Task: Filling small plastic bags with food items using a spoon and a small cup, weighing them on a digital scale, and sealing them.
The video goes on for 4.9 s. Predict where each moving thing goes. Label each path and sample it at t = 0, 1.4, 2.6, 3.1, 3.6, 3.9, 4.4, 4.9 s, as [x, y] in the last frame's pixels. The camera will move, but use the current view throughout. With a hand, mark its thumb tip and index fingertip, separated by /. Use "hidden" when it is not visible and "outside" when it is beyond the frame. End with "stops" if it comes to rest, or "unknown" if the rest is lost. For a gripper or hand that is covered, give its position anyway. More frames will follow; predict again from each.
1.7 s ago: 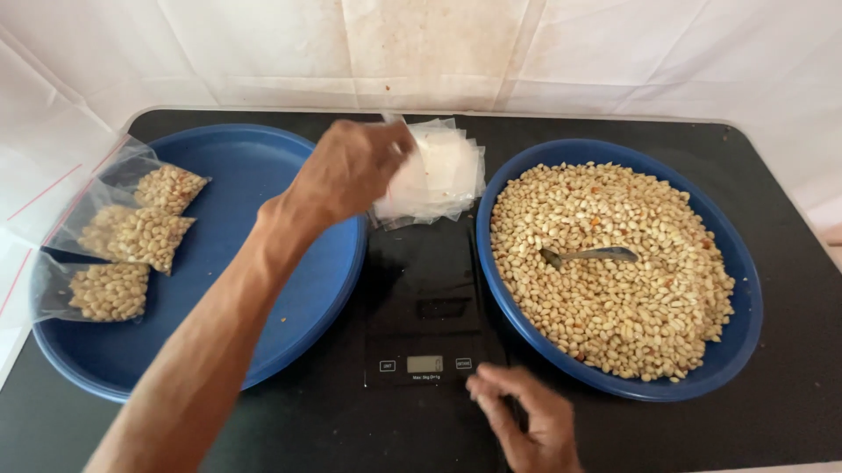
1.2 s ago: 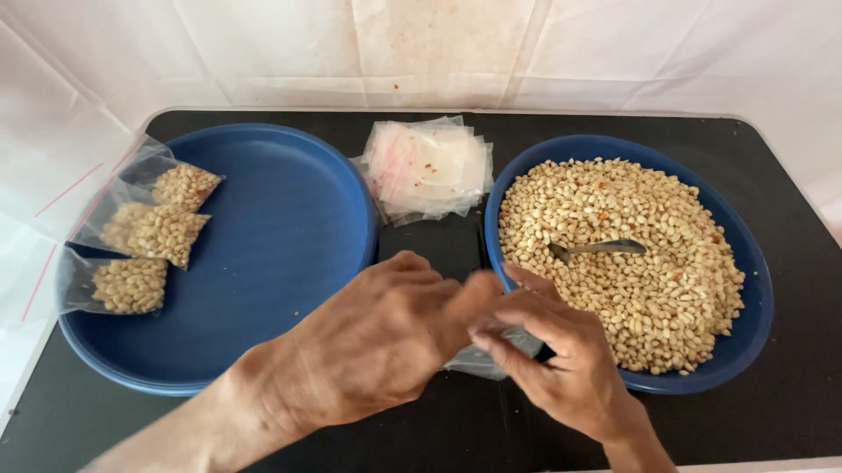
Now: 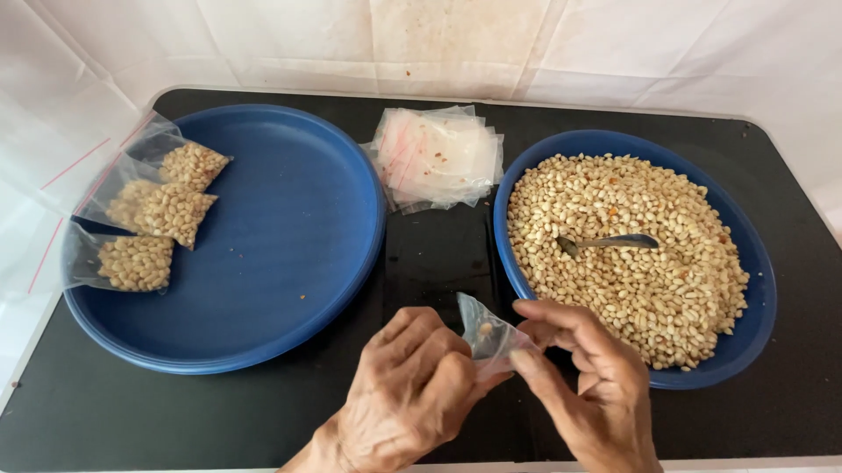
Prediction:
small clear zip bag: [489, 339] [515, 387] [522, 254] [535, 180] [532, 183] [534, 186] [573, 201] [587, 214]
metal spoon: [606, 242] [606, 242] [606, 242] [600, 238] [700, 242] [637, 245] [685, 222] [696, 161]
left hand: [516, 365]/[451, 386] [501, 408]/[455, 437] [535, 291]/[515, 215] [554, 209]/[531, 147] [550, 210]/[530, 150] [551, 214]/[531, 152] [590, 232]/[568, 168] [597, 241]/[579, 172]
right hand: [516, 353]/[518, 310] [565, 442]/[523, 391] [645, 299]/[683, 237] [607, 233]/[607, 229] [735, 226]/[715, 236] [660, 229]/[644, 242] [708, 210]/[699, 214] [708, 136]/[694, 149]

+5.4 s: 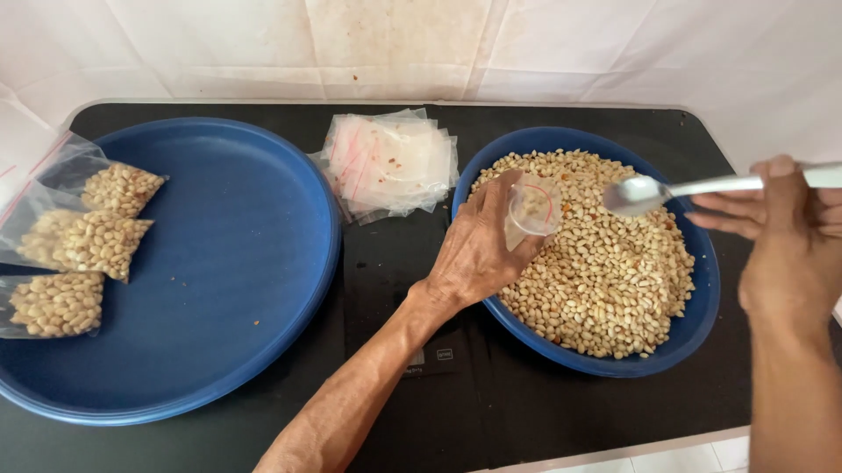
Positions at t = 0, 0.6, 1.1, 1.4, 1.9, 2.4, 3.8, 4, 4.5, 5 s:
metal spoon: [728, 184] [609, 221] [663, 191] [660, 157] [667, 170] [672, 235] [626, 175] [693, 195] [591, 253] [617, 229]
right hand: [780, 157]/[748, 169] [621, 209]/[610, 217] [689, 178]/[679, 180] [684, 134]/[679, 139] [689, 151]/[668, 169] [688, 215]/[675, 228] [639, 158]/[636, 183] [729, 164]/[711, 174] [605, 239]/[596, 244] [636, 217]/[624, 220]

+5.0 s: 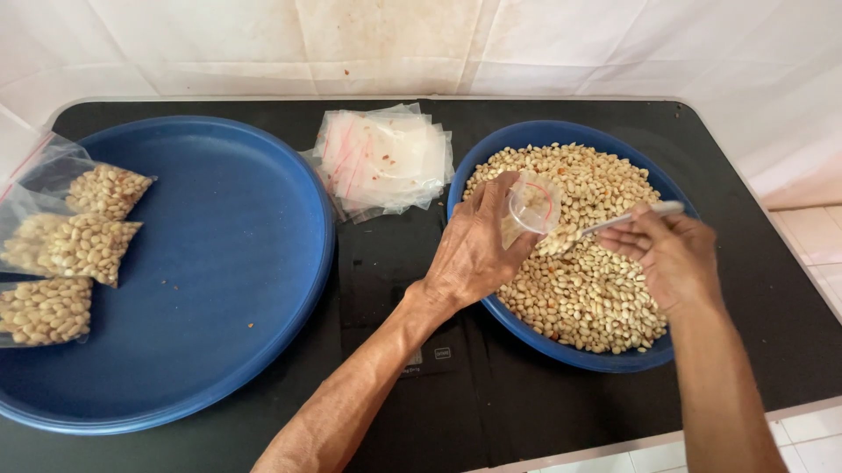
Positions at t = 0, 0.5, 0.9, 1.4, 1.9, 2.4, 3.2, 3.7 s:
metal spoon: [613, 223] [647, 156] [634, 166] [606, 221] [665, 198] [608, 161] [576, 231] [576, 230]
right hand: [632, 211]/[620, 214] [676, 130]/[662, 140] [650, 144]/[636, 160] [621, 205]/[609, 210] [698, 177]/[681, 183] [619, 137]/[610, 160] [588, 224]/[579, 220] [595, 231]/[637, 194]

